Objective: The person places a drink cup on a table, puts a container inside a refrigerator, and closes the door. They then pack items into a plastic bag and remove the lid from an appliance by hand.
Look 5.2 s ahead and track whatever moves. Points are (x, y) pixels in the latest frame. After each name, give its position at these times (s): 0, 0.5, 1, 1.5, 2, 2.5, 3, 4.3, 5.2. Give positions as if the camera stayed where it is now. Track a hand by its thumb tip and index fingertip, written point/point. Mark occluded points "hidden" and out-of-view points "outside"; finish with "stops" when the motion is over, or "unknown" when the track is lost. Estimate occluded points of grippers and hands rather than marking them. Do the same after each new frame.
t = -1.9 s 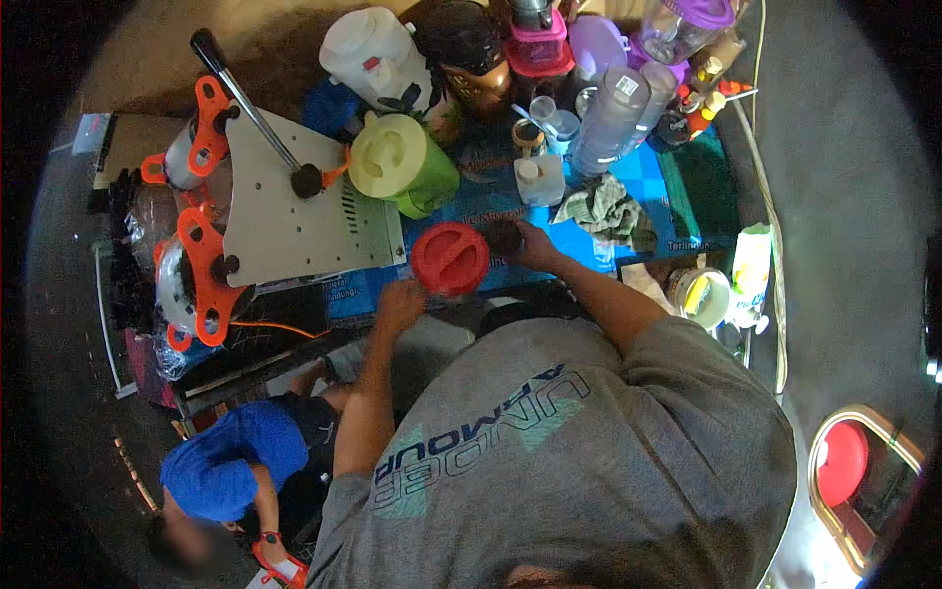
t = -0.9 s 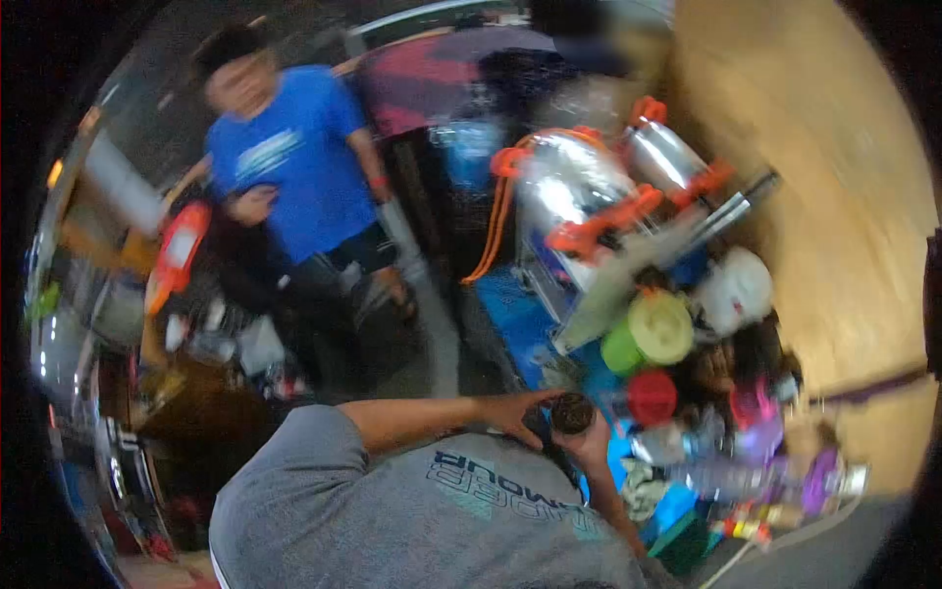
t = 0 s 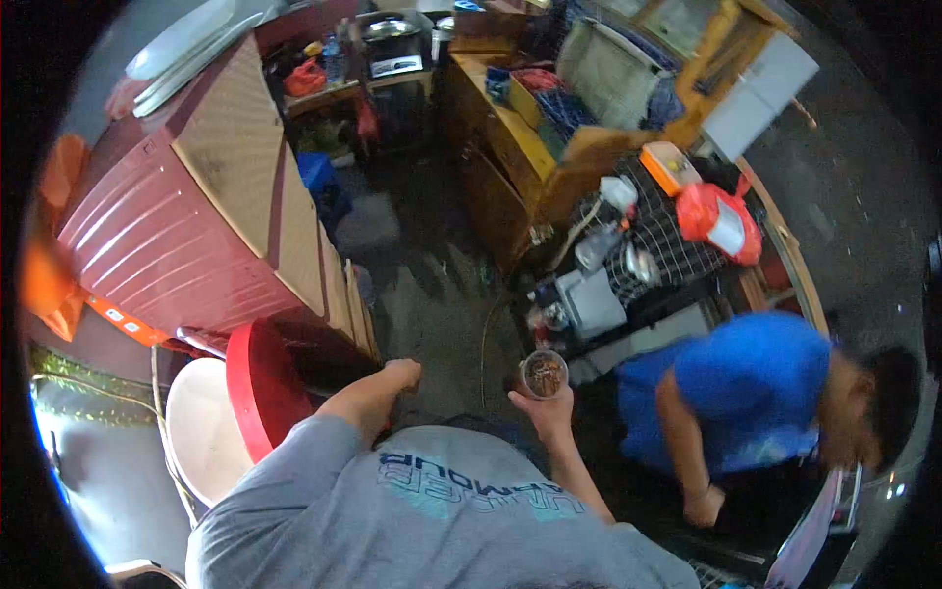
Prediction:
clear plastic cup of iced brown drink: (543, 375) (469, 161) (429, 86) (448, 52) (480, 53) (497, 60) (487, 51) stops
orange tub of yellow margarine: hidden (313, 51) (313, 51) (313, 51) (313, 51) (313, 51) (314, 50) (353, 3) (462, 56)
left hand: (412, 382)/(413, 375) (401, 293)/(396, 286) (370, 286)/(365, 296) (360, 143)/(355, 150) (366, 148)/(361, 156) (311, 75)/(309, 77) (321, 42)/(304, 43) (354, 1)/outside (457, 50)/(481, 41)
right hand: (512, 390)/(534, 365) (455, 191)/(463, 174) (420, 109)/(425, 99) (438, 65)/(448, 61) (468, 56)/(482, 57) (484, 67)/(503, 70) (452, 64)/(458, 65) (426, 94)/(432, 98) (419, 167)/(416, 176)

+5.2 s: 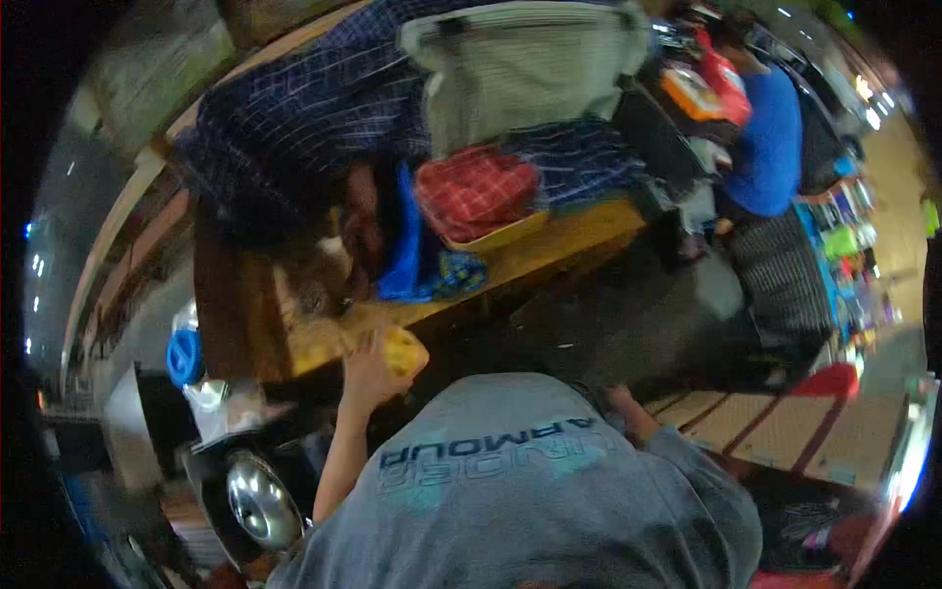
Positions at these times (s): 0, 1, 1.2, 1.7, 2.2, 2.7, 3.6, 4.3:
orange tub of yellow margarine: (400, 353) (453, 356) (525, 343) (676, 316) (705, 277) (704, 252) (700, 247) (709, 238)
left hand: (411, 368)/(379, 311) (467, 377)/(470, 318) (543, 365)/(551, 305) (688, 335)/(707, 288) (716, 291)/(734, 256) (714, 262)/(729, 230) (709, 255)/(724, 218) (726, 247)/(729, 210)
right hand: (597, 386)/(600, 387) (580, 395)/(585, 392) (616, 411)/(618, 413) (678, 400)/(675, 402) (684, 404)/(683, 401) (704, 359)/(700, 364) (700, 347)/(698, 351) (700, 353)/(696, 352)

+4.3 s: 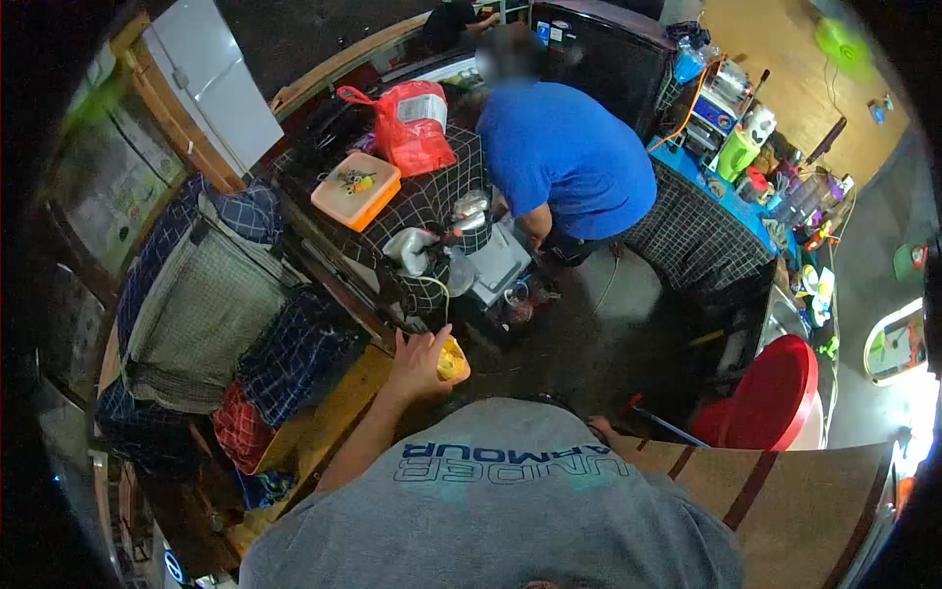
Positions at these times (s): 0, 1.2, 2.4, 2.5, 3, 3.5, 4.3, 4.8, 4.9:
orange tub of yellow margarine: (449, 362) (450, 390) (520, 332) (525, 322) (535, 306) (536, 256) (541, 194) (513, 160) (508, 160)
black mini refrigerator door: hidden (499, 168) (499, 168) (499, 168) (499, 168) (448, 144) (446, 128) (433, 133) (433, 136)
left hand: (458, 376)/(445, 322) (459, 402)/(450, 353) (524, 348)/(513, 298) (530, 340)/(514, 289) (548, 313)/(512, 283) (547, 263)/(511, 247) (549, 197)/(517, 193) (525, 165)/(493, 157) (519, 165)/(488, 156)
right hand: (579, 422)/(577, 421) (580, 415)/(580, 415) (633, 375)/(631, 376) (646, 349)/(643, 350) (558, 164)/(550, 157) (474, 129)/(466, 108) (499, 68)/(481, 58) (454, 47)/(452, 44) (450, 45)/(448, 42)

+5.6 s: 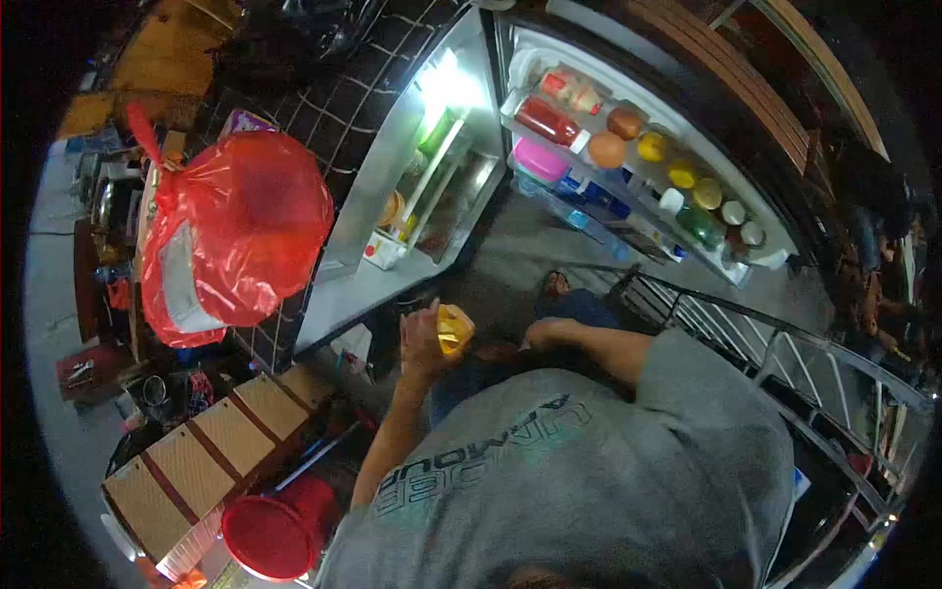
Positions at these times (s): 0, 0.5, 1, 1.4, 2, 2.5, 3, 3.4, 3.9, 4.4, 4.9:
orange tub of yellow margarine: (450, 330) (474, 288) (461, 249) (447, 238) (432, 237) (429, 234) (449, 237) (456, 233) (455, 216) (434, 198) (440, 195)
left hand: (459, 346)/(438, 297) (476, 301)/(463, 266) (468, 258)/(448, 232) (455, 241)/(429, 225) (442, 247)/(413, 253) (452, 252)/(420, 255) (451, 251)/(420, 254) (435, 243)/(417, 242) (430, 246)/(416, 241) (445, 251)/(429, 244) (431, 238)/(418, 236)
right hand: (537, 348)/(542, 346) (491, 247)/(494, 246) (461, 222)/(463, 216) (460, 242)/(457, 220) (437, 246)/(427, 220) (435, 242)/(425, 220) (458, 248)/(443, 225) (465, 245)/(451, 221) (461, 231)/(452, 204) (432, 210)/(435, 181) (439, 209)/(445, 182)

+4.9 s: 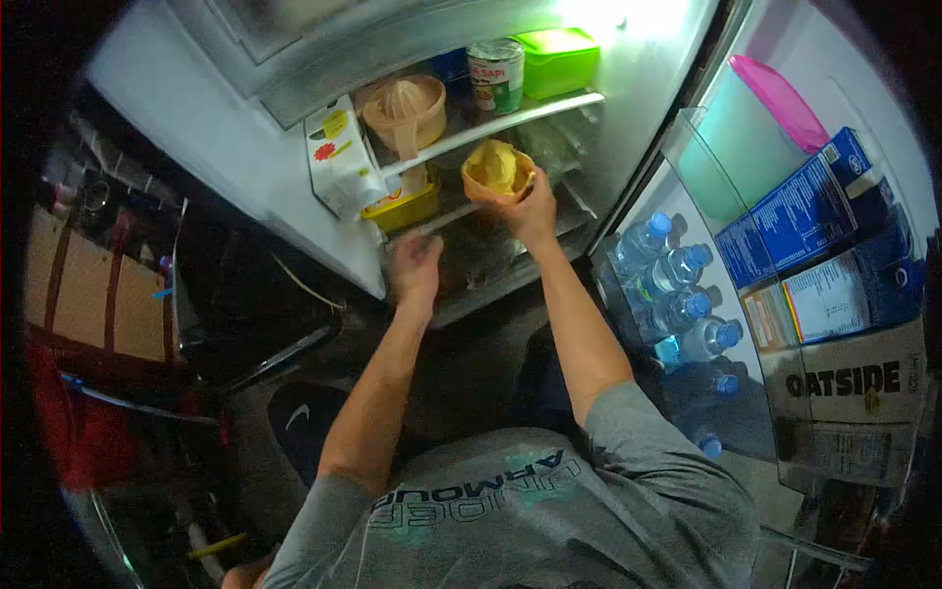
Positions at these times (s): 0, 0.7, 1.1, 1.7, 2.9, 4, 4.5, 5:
orange tub of yellow margarine: (497, 174) (522, 201) (535, 198) (534, 199) (470, 179) (461, 174) stops
small round translucent lidded container: hidden hidden hidden (460, 155) (469, 334) (497, 251) (568, 157) (568, 133)
left hand: (434, 241)/(418, 227) (398, 185)/(412, 187) (472, 180)/(449, 150) (483, 156)/(457, 123) (481, 351)/(468, 296) (508, 268)/(486, 206) (512, 262)/(498, 203) (480, 337)/(481, 292)
right hand: (480, 193)/(517, 161) (508, 218)/(548, 188) (520, 214)/(562, 187) (517, 214)/(558, 188) (458, 189)/(493, 171) (508, 251)/(495, 244) (583, 160)/(573, 156) (565, 111)/(556, 112)

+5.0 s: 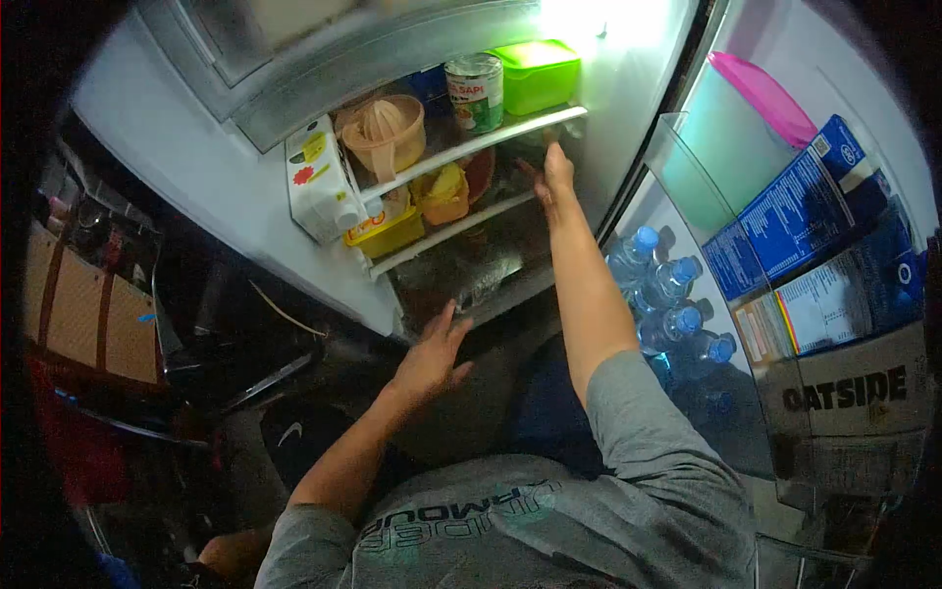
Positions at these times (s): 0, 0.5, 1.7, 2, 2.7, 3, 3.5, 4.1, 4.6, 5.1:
black mini refrigerator door: (765, 287) (765, 287) (765, 287) (765, 287) (765, 287) (765, 287) (765, 287) (890, 284) hidden hidden
left hand: (466, 360)/(466, 315) (465, 394)/(473, 351) (445, 409)/(447, 371) (445, 408)/(446, 367) (303, 490)/(356, 376) unknown
right hand: (548, 128)/(540, 129) (532, 119)/(532, 128) (503, 113)/(514, 107) (511, 141)/(532, 132) (525, 218)/(535, 208) (489, 200)/(508, 163) (340, 469)/(479, 440) unknown

